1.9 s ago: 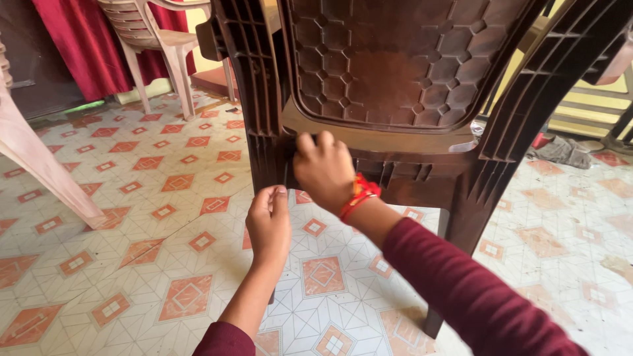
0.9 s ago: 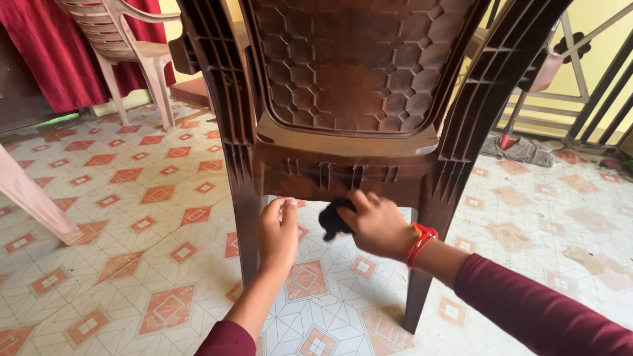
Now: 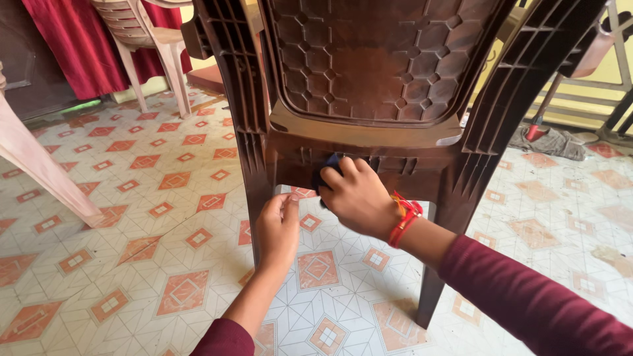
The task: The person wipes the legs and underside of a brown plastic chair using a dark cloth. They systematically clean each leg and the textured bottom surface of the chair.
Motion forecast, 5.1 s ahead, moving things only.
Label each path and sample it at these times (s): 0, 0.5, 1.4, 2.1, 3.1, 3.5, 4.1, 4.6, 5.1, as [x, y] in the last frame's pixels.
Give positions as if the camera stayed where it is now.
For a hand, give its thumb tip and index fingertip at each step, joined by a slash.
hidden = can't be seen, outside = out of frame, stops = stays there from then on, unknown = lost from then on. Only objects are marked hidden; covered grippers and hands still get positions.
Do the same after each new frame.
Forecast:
dark navy cloth: [327, 173] [292, 188] [239, 230] [237, 213] [252, 263] [242, 259] [272, 285] [279, 246] [280, 208]
left hand: [294, 198]/[295, 200] [274, 202]/[277, 205] [214, 214]/[221, 213] [222, 233]/[229, 231] [214, 253]/[221, 252] [213, 256]/[220, 255] [217, 255]/[223, 254] [248, 222]/[242, 217] [257, 200]/[245, 193]
right hand: [336, 201]/[329, 193] [311, 203]/[298, 177] [249, 236]/[246, 228] [254, 221]/[247, 210] [248, 281]/[242, 271] [258, 265]/[250, 256] [287, 290]/[282, 283] [281, 248]/[279, 234] [278, 204]/[275, 195]

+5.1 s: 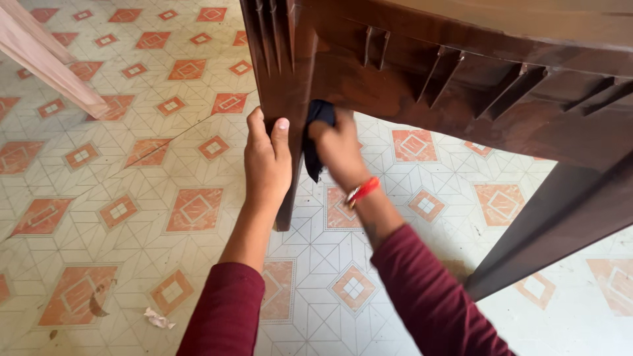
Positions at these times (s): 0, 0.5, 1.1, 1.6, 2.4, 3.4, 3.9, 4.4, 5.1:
dark navy cloth: [316, 135] [319, 124] [294, 196] [293, 228] [290, 239] [305, 140] hidden hidden hidden
left hand: [282, 120]/[264, 104] [284, 123]/[267, 109] [278, 122]/[264, 107] [283, 120]/[268, 108] [287, 119]/[278, 108] [230, 19]/[265, 43] unknown
right hand: [314, 129]/[311, 113] [317, 130]/[314, 120] [293, 201]/[289, 175] [295, 224]/[290, 203] [292, 231]/[286, 220] [317, 155]/[297, 78] unknown

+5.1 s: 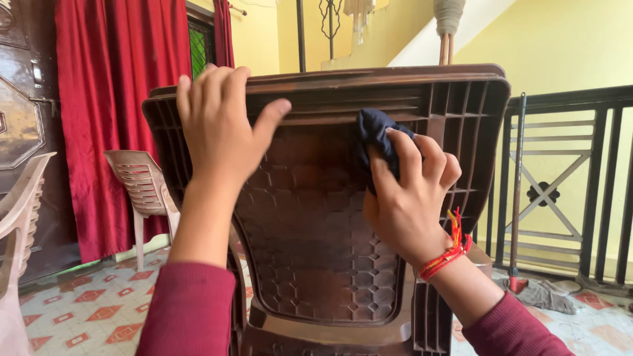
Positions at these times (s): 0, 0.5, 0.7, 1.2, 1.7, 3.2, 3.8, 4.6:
dark navy cloth: [381, 140] [404, 137] [435, 140] [300, 152] [268, 135] [253, 189] [412, 170] [408, 219]
left hand: [288, 102]/[240, 70] [314, 96]/[263, 77] [324, 96]/[273, 81] [319, 100]/[275, 80] [187, 118]/[148, 107] [188, 146]/[129, 125] [263, 174]/[229, 133] [288, 189]/[266, 146]
right hand: [378, 181]/[370, 143] [398, 168]/[405, 141] [418, 167]/[429, 141] [294, 189]/[284, 164] [263, 185]/[251, 155] [263, 234]/[248, 223] [388, 204]/[384, 179] [395, 247]/[391, 223]

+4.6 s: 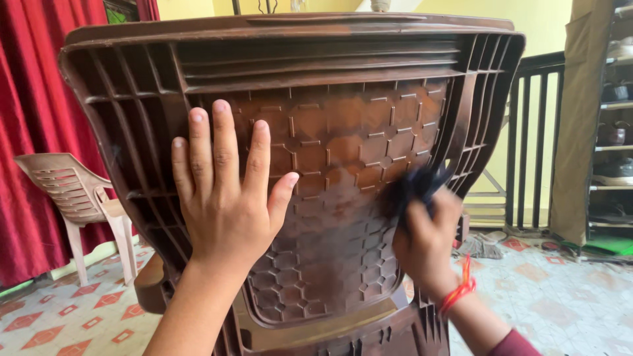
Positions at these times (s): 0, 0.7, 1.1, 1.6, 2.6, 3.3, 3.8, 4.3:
dark navy cloth: [420, 190] [340, 265] [394, 171] [323, 217] [263, 309] [267, 318] [259, 296] [320, 312]
left hand: [295, 171]/[264, 118] [298, 188]/[263, 140] [289, 195]/[267, 152] [240, 232]/[174, 214] [210, 245]/[157, 236] [214, 250]/[153, 238] [215, 260]/[151, 255] [233, 291]/[180, 284]
right hand: [408, 222]/[404, 196] [354, 292]/[339, 279] [393, 196]/[396, 184] [345, 245]/[328, 227] [276, 332]/[261, 322] [279, 350]/[270, 340] [267, 328]/[252, 315] [343, 343]/[321, 325]

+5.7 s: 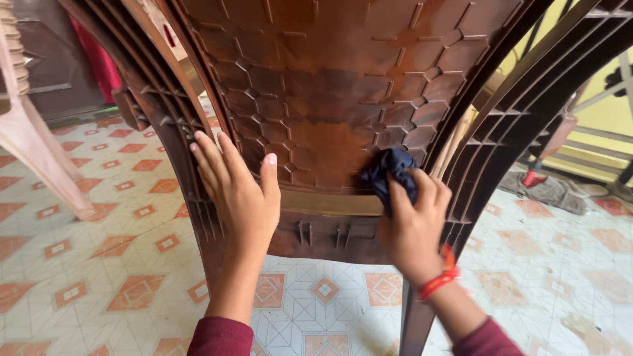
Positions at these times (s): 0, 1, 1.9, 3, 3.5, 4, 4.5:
dark navy cloth: [391, 174] [375, 123] [371, 124] [391, 101] [343, 30] outside outside
left hand: [271, 159]/[220, 134] [268, 157]/[237, 115] [273, 147]/[263, 126] [246, 95]/[235, 73] [214, 3]/outside outside outside
right hand: [389, 206]/[386, 178] [394, 151]/[380, 133] [388, 152]/[379, 128] [411, 126]/[399, 108] [377, 79]/[351, 42] outside [508, 14]/outside

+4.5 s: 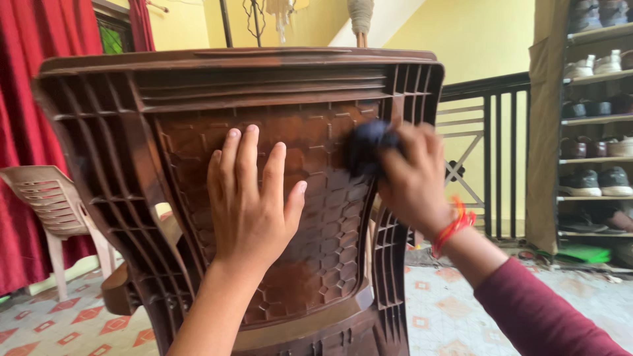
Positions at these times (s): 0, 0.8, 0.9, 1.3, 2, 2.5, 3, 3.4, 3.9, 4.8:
dark navy cloth: [370, 148] [388, 132] [406, 92] [350, 194] [145, 216] [133, 212] [125, 213] [188, 336] outside outside
left hand: [301, 184]/[279, 146] [305, 193]/[283, 157] [294, 195]/[269, 161] [244, 199]/[208, 167] [76, 229]/[43, 209] [84, 250]/[58, 231] [83, 272]/[71, 254] [106, 349]/[107, 335] [153, 355]/[151, 347] outside
right hand: [389, 176]/[382, 151] [403, 150]/[394, 126] [408, 131]/[410, 104] [370, 215]/[352, 187] [146, 252]/[129, 228] [148, 237]/[129, 219] [158, 244]/[129, 219] outside/[185, 341] outside outside

